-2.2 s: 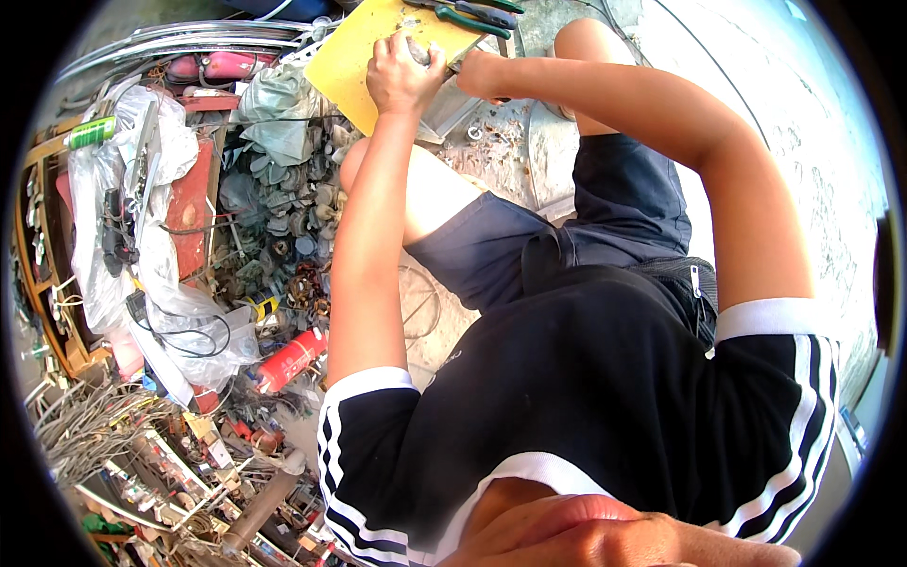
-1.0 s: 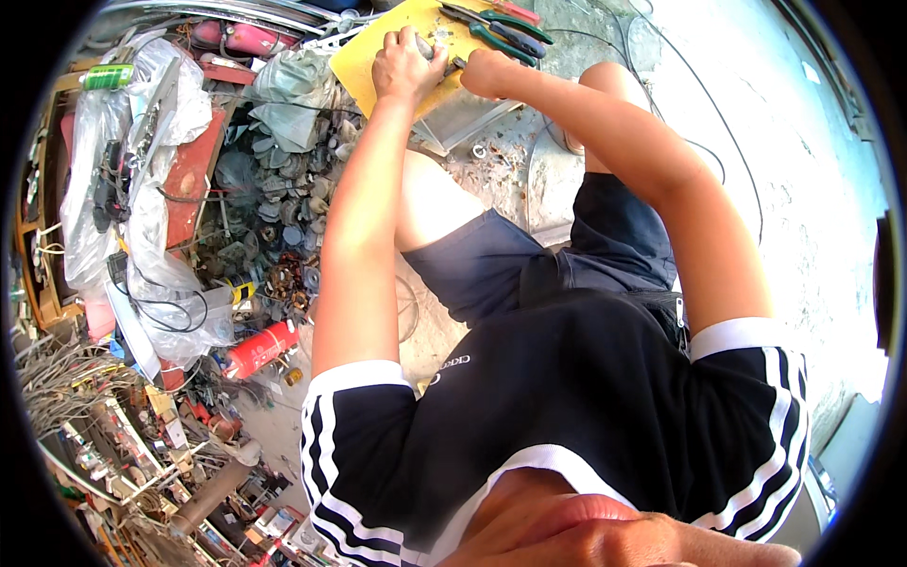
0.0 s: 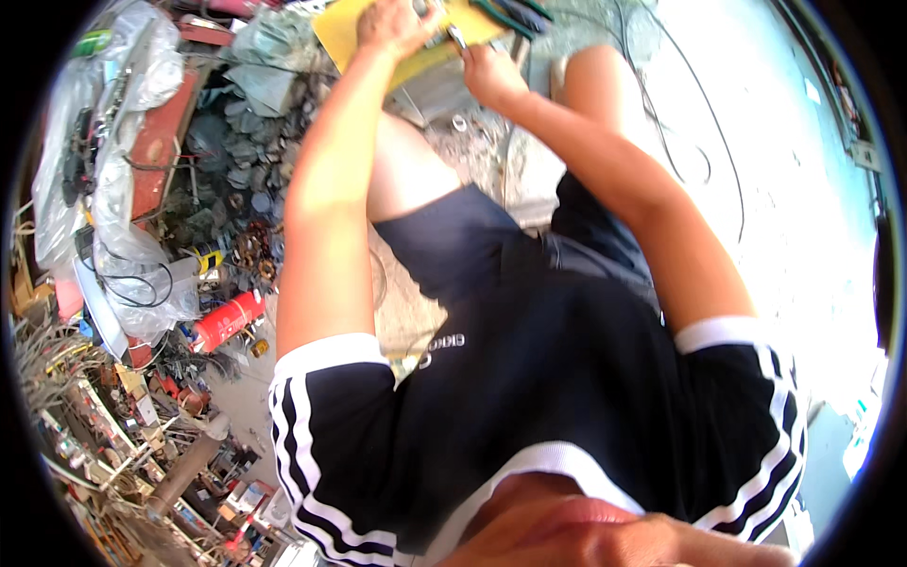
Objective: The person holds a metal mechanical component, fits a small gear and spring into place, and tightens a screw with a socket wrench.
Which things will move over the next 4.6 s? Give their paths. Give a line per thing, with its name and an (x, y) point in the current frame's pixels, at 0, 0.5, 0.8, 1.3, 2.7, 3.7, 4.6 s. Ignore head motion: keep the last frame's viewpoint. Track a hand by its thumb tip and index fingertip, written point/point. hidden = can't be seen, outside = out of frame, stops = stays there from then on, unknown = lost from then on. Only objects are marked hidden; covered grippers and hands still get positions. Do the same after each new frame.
ratchet socket wrench: (462, 50) (464, 52) (469, 54) (469, 44) (457, 18) (449, 13) outside
left hand: (440, 9)/outside (432, 11)/outside (433, 7)/outside outside outside outside/(458, 2) outside/(448, 14)
right hand: (465, 50)/(471, 59) (463, 61)/(474, 63) (466, 63)/(472, 65) (473, 55)/(475, 53) (466, 33)/(478, 37) (453, 21)/(462, 20) (432, 8)/outside

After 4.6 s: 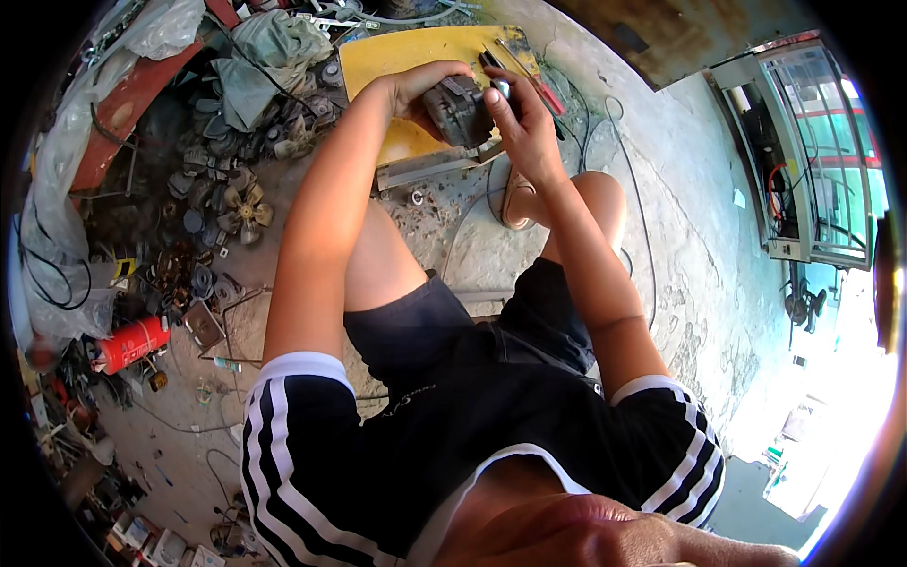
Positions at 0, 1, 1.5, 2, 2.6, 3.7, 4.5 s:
grey metal motor component: (458, 111) (460, 88) (454, 90) (459, 90) (427, 86) (455, 82) (438, 81)
ratchet socket wrench: (502, 92) (501, 94) (496, 112) (505, 108) (524, 148) (496, 133) (493, 101)
left hand: (474, 72)/(476, 100) (470, 52)/(444, 19) (472, 61)/(459, 10) (471, 64)/(461, 15) (439, 58)/(412, 16) (476, 68)/(459, 14) (444, 44)/(433, 25)
right hand: (486, 97)/(492, 76) (486, 93)/(495, 78) (471, 111)/(483, 120) (485, 104)/(496, 112) (520, 117)/(506, 121) (490, 121)/(486, 136) (495, 122)/(495, 84)

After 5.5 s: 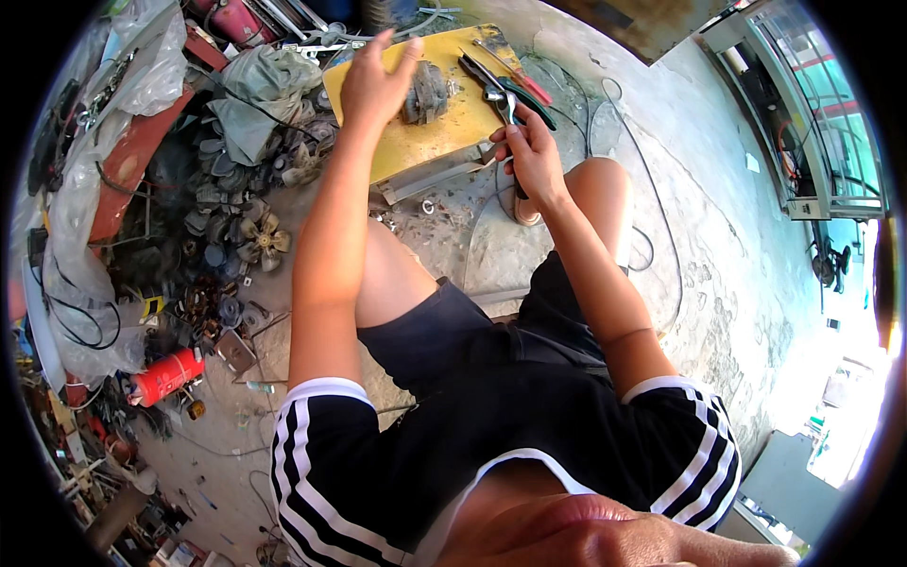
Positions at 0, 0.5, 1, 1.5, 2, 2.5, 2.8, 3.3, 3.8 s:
grey metal motor component: (422, 92) (418, 94) (424, 120) (423, 127) (425, 125) (413, 115) stops
ratchet socket wrench: (512, 125) (484, 133) (501, 137) (499, 136) (479, 105) (459, 125) stops
dark-handled long screwdriver: (502, 89) (502, 89) (502, 89) (502, 89) (502, 89) (502, 89) (505, 93) (505, 118) (511, 92)
left hand: (422, 52)/(394, 35) (431, 97)/(402, 71) (434, 151)/(401, 88) (412, 158)/(425, 80) (419, 157)/(420, 89) (406, 146)/(407, 81) (409, 144)/(408, 79) stops
right hand: (508, 126)/(508, 104) (483, 136)/(482, 114) (497, 146)/(501, 122) (494, 142)/(496, 116) (482, 118)/(481, 85) (495, 105)/(501, 84) (517, 110)/(530, 99) (533, 134)/(528, 112) (533, 93)/(523, 80)

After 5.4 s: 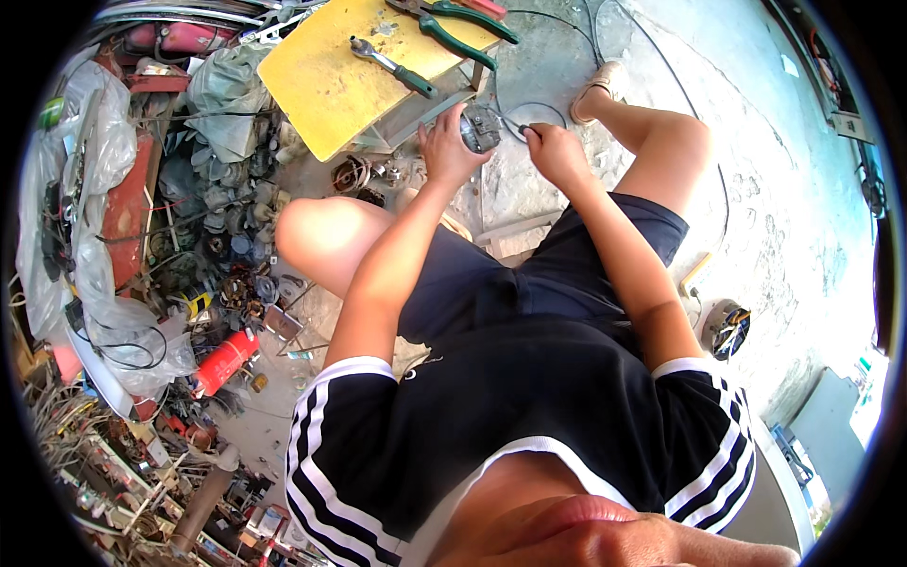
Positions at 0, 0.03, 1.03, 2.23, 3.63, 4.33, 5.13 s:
grey metal motor component: (478, 129) (478, 128) (446, 119) (446, 122) (454, 123) (459, 133) (451, 127)
dark-handled long screwdriver: (522, 130) (524, 126) (474, 130) (466, 131) (471, 139) (486, 142) (503, 140)
left hand: (491, 149)/(462, 104) (490, 149)/(461, 103) (464, 136)/(426, 100) (463, 134)/(429, 96) (475, 147)/(436, 102) (470, 160)/(449, 106) (458, 147)/(447, 104)
right hand: (527, 129)/(532, 124) (530, 128)/(534, 122) (516, 123)/(513, 123) (524, 124)/(522, 118) (536, 130)/(532, 115) (540, 134)/(532, 119) (546, 126)/(543, 120)

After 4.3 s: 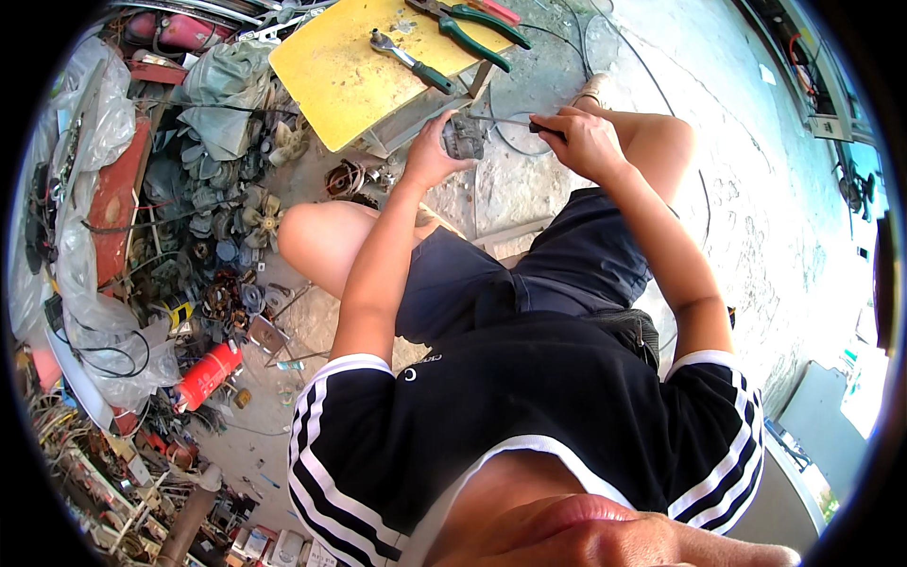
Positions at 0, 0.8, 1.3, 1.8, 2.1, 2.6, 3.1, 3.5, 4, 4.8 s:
grey metal motor component: (462, 137) (455, 131) (456, 131) (455, 130) (445, 130) (438, 129) (433, 130) (430, 127) (420, 133) (413, 140)
dark-handled long screwdriver: (530, 126) (537, 127) (539, 124) (539, 125) (535, 139) (510, 148) (500, 153) (494, 153) (479, 150) (477, 155)
left hand: (472, 165)/(453, 111) (460, 152)/(453, 108) (455, 149)/(456, 110) (454, 147)/(451, 109) (470, 145)/(423, 111) (467, 140)/(419, 116) (461, 136)/(416, 117) (457, 132)/(417, 117) (442, 127)/(405, 124) (431, 125)/(424, 131)
right hand: (545, 138)/(537, 124) (550, 131)/(546, 126) (553, 119)/(552, 128) (552, 123)/(553, 131) (546, 144)/(536, 129) (523, 159)/(515, 144) (508, 162)/(494, 147) (499, 165)/(490, 146) (478, 158)/(471, 148) (479, 163)/(472, 153)

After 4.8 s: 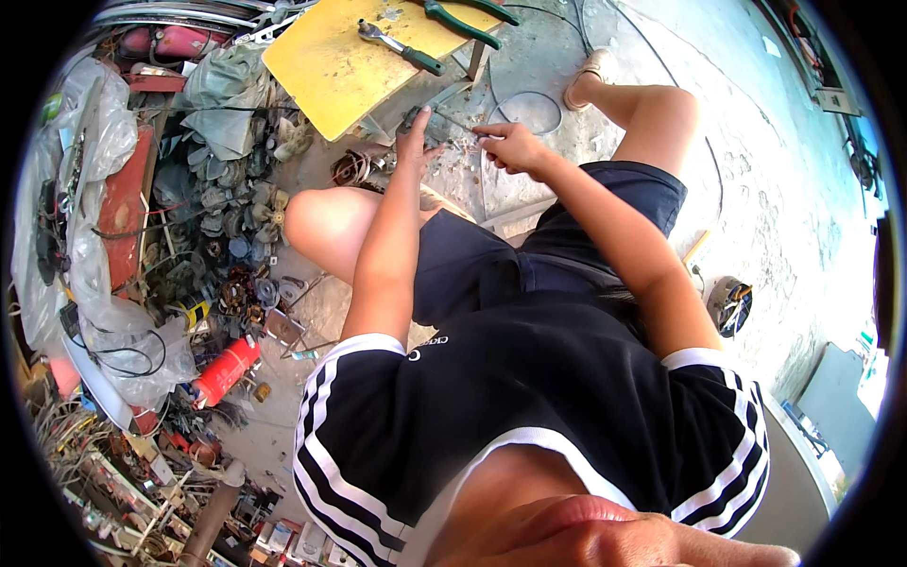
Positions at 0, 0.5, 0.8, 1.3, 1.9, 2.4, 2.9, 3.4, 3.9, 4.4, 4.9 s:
grey metal motor component: (414, 125) (420, 124) (416, 125) (431, 132) (441, 95) (326, 62) (325, 63) (346, 74) (344, 52) stops
ratchet socket wrench: (400, 48) (400, 48) (400, 48) (400, 48) (400, 48) (400, 48) (406, 33) (419, 22) (412, 35) (415, 27) (382, 18)
dark-handled long screwdriver: (475, 133) (472, 132) (465, 137) (487, 126) (524, 32) outside (433, 1) stops
left hand: (430, 108)/(424, 115) (433, 112)/(420, 114) (429, 112)/(408, 115) (417, 106)/(432, 119) (480, 131)/(427, 67) (370, 73)/(301, 43) (353, 70)/(298, 48) (370, 97)/(332, 56) (372, 75)/(334, 44) (370, 61)/(336, 42) (368, 60)/(339, 41)
right hand: (479, 142)/(472, 133) (477, 142)/(467, 133) (467, 147)/(465, 135) (490, 136)/(485, 125) (533, 51)/(538, 39) (445, 16)/outside (418, 41)/(432, 35) (436, 30)/(428, 26) (426, 42)/(420, 35) (429, 36)/(425, 26) (412, 22)/(397, 13)

